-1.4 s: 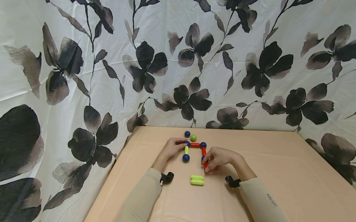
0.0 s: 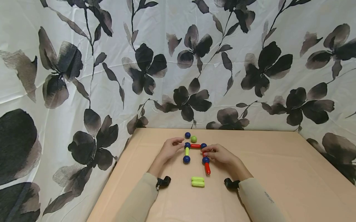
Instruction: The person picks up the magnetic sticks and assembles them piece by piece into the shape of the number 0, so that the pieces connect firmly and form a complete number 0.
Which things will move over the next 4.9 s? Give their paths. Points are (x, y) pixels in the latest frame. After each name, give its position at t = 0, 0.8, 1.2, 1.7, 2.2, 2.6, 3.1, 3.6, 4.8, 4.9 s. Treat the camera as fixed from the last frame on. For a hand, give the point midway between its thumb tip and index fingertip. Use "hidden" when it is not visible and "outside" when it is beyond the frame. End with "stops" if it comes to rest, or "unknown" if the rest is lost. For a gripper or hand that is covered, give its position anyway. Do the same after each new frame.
green magnetic stick: (198, 179) (198, 179) (198, 180) (195, 179) (191, 170) (188, 166) stops
left hand: (183, 142) (199, 176) (197, 185) (196, 185) (195, 172) (190, 170) (187, 171) (189, 170) (193, 135) (195, 136)

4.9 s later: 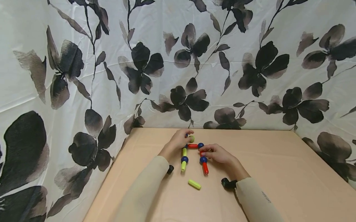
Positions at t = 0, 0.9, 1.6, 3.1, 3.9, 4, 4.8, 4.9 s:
green magnetic ball: (191, 139) (191, 139) (186, 143) (182, 172) (184, 176) stops
left hand: (192, 136) (193, 140) (188, 144) (184, 178) (186, 178) (187, 175) (185, 157) (185, 157)

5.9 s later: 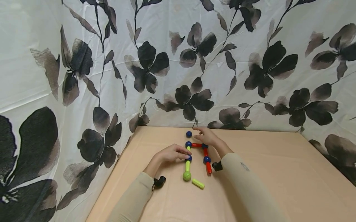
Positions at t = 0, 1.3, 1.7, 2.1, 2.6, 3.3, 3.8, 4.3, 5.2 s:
blue magnetic ball: (189, 134) (191, 135) (193, 137) (195, 134) (198, 137) (204, 148) (208, 162) (209, 172) (210, 177)
right hand: (193, 133) (188, 137) (190, 140) (190, 136) (194, 138) (201, 150) (206, 165) (207, 176) (208, 182)

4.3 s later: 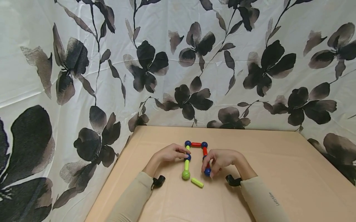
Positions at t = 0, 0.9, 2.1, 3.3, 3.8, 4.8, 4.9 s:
right hand: (205, 175) (207, 181) (198, 179) (192, 187) (195, 181) (200, 154) (202, 156)

